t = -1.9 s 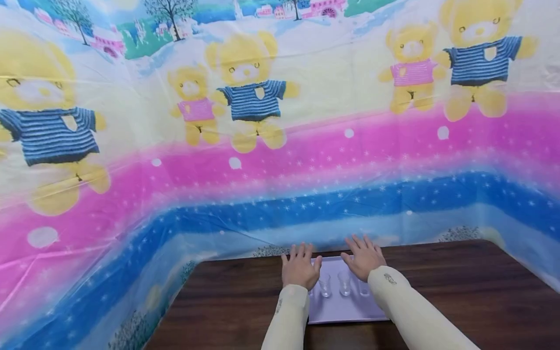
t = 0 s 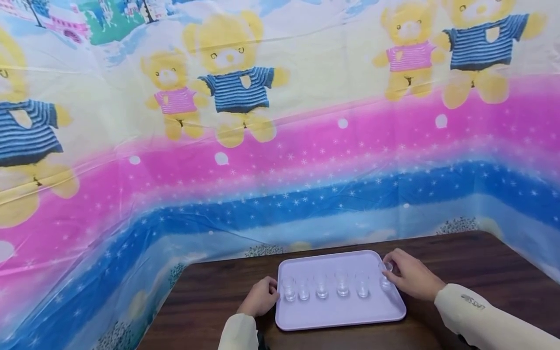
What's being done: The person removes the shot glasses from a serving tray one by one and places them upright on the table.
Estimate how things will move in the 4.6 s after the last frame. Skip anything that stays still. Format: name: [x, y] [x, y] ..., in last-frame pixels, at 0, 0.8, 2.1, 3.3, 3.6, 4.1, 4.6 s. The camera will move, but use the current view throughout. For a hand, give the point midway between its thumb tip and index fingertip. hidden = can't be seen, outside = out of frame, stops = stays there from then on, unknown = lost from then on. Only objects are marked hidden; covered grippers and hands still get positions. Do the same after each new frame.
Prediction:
clear shot glass: [386, 276] [393, 254] [388, 247] stops
clear shot glass: [363, 286] [363, 286] [363, 286] [358, 276] [364, 269] [390, 256] [398, 258]
right hand: [373, 262] [382, 244] [348, 259] [348, 265] [353, 261] [377, 248] [387, 250]

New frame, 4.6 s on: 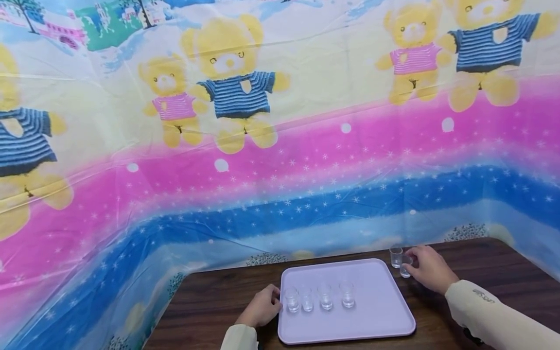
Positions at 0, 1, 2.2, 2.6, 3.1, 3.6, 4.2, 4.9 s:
clear shot glass: [348, 296] [348, 296] [347, 295] [351, 291] [377, 276] [401, 275] [410, 277] [410, 276]
right hand: [393, 258] [375, 257] [337, 284] [342, 279] [366, 265] [388, 263] [396, 266] [394, 265]

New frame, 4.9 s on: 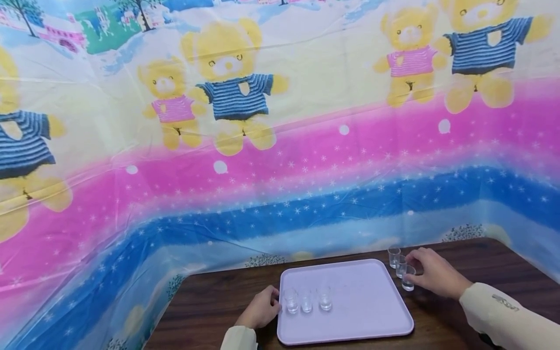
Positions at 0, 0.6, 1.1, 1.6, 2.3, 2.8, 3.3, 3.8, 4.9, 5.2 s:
clear shot glass: [326, 298] [326, 298] [326, 298] [326, 298] [324, 298] [326, 296] [353, 287] [384, 279] [416, 290] [416, 291]
right hand: [393, 266] [364, 269] [347, 276] [334, 281] [317, 285] [318, 285] [341, 276] [372, 268] [402, 279] [403, 280]

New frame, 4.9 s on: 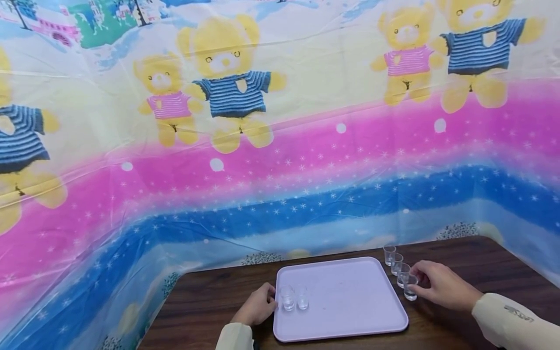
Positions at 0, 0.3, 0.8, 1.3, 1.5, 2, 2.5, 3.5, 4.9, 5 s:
clear shot glass: [303, 298] [303, 298] [303, 298] [303, 298] [303, 298] [303, 298] [302, 298] [315, 292] [401, 287] [406, 288]
right hand: [397, 276] [398, 277] [389, 266] [358, 266] [345, 267] [313, 278] [296, 285] [306, 281] [389, 277] [393, 279]

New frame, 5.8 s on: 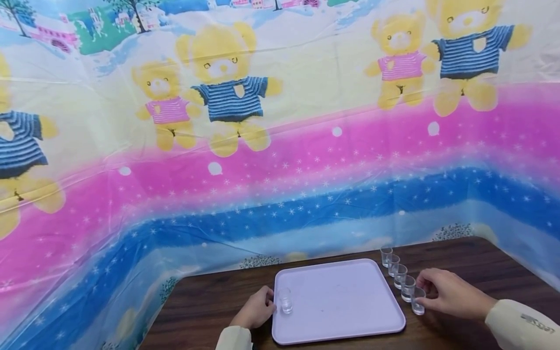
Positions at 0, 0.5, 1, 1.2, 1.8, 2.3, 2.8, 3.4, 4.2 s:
clear shot glass: [286, 302] [286, 302] [286, 302] [286, 302] [286, 302] [287, 301] [295, 301] [347, 294] [424, 314]
right hand: [403, 290] [393, 277] [350, 271] [330, 272] [293, 284] [278, 289] [287, 289] [337, 284] [408, 300]

